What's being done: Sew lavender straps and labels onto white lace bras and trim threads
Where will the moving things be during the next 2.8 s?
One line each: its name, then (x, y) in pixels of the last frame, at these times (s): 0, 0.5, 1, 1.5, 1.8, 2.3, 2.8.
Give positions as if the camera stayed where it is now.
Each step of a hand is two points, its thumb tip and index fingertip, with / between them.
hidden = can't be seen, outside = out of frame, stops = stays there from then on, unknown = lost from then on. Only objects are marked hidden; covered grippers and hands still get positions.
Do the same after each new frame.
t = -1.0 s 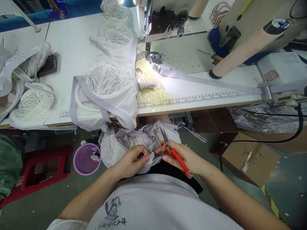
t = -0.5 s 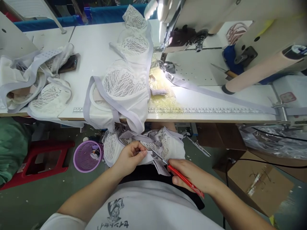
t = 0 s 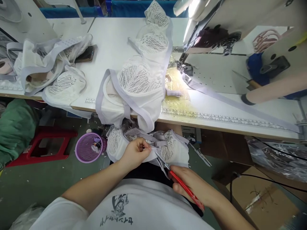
red-handled scissors: (177, 177) (174, 177) (183, 164) (171, 173) (170, 173) (170, 174) (174, 172)
white lace bra with lavender trim: (148, 146) (146, 146) (146, 147) (152, 145) (157, 144) stops
right hand: (170, 185)/(175, 183) (165, 181)/(173, 182) (176, 172)/(182, 169) (161, 182)/(171, 172) (160, 184)/(172, 174) (162, 182)/(174, 176) (168, 178)/(181, 176)

